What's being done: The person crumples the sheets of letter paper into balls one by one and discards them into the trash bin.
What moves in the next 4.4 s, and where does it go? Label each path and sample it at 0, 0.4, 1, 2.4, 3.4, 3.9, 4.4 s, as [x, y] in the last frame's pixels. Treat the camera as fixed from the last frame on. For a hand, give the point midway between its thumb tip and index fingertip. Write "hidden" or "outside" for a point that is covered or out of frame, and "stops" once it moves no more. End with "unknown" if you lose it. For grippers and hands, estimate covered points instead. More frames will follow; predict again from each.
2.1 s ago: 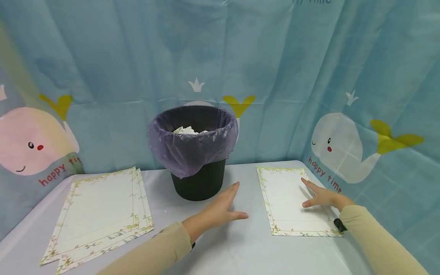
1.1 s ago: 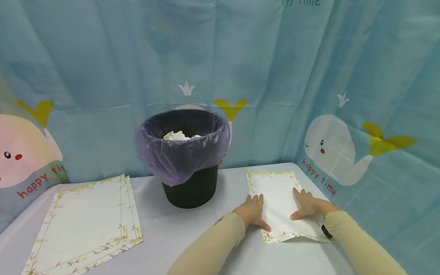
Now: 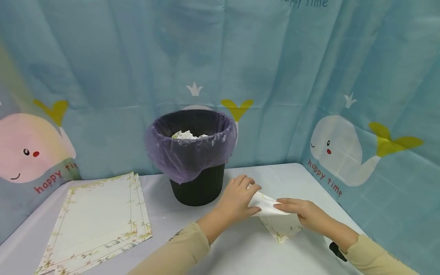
floral-bordered letter paper: [272, 210] [251, 205] [234, 203] [219, 204] [214, 198] [214, 201] [216, 204]
left hand: [255, 202] [241, 207] [224, 206] [206, 191] [209, 199] [207, 200] [209, 204]
right hand: [281, 209] [270, 202] [244, 198] [224, 216] [211, 212] [213, 202] [209, 213]

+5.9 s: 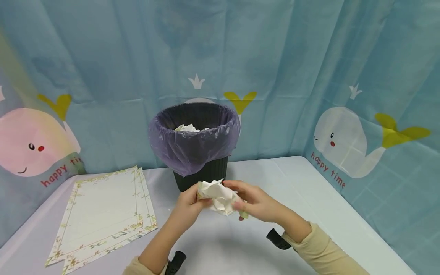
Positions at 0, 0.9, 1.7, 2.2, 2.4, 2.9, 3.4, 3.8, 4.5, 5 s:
floral-bordered letter paper: [221, 197] [226, 214] [225, 196] [222, 195] [222, 191] [218, 195] [225, 196] [223, 198] [222, 203] [222, 197]
left hand: [207, 197] [216, 211] [216, 204] [214, 202] [214, 197] [207, 194] [209, 191] [213, 195] [214, 196] [211, 194]
right hand: [224, 196] [221, 218] [223, 193] [223, 196] [222, 196] [222, 201] [219, 202] [217, 203] [211, 210] [218, 200]

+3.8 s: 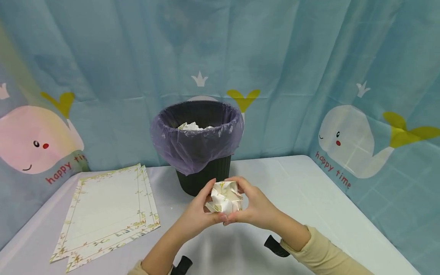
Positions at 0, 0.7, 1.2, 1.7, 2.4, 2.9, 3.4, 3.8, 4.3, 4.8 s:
floral-bordered letter paper: [225, 198] [225, 202] [225, 196] [225, 203] [227, 207] [231, 200] [225, 200] [222, 198] stops
right hand: [220, 203] [214, 209] [220, 200] [219, 210] [216, 205] [220, 202] [214, 198] [212, 194] [213, 189] [215, 188]

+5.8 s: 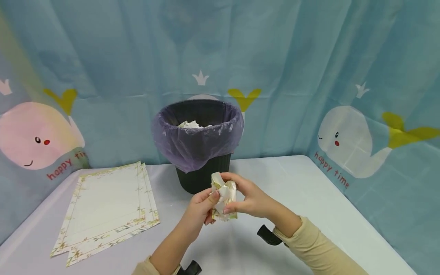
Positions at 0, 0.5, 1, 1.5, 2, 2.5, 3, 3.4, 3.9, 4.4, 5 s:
floral-bordered letter paper: [224, 197] [223, 198] [221, 190] [223, 193] [224, 191] [228, 192] [223, 216] [216, 199] [222, 196] stops
left hand: [219, 197] [219, 196] [220, 194] [217, 197] [219, 196] [214, 188] [222, 214] [216, 200] [221, 199] [218, 198] [217, 200]
right hand: [216, 192] [217, 185] [222, 187] [222, 196] [225, 196] [229, 194] [225, 212] [216, 197] [218, 198] [220, 193] [218, 198]

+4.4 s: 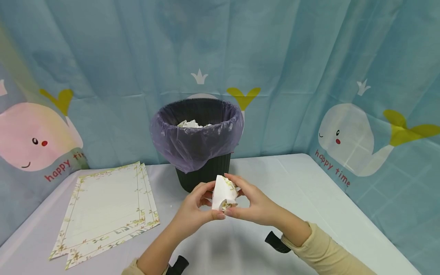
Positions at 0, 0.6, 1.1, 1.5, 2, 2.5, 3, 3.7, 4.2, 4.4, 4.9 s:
left hand: [218, 199] [217, 201] [217, 203] [220, 205] [220, 206] [217, 201] [217, 193] [212, 187] [215, 194] stops
right hand: [220, 193] [218, 199] [217, 200] [219, 198] [218, 190] [218, 199] [215, 203] [218, 196] [216, 205] stops

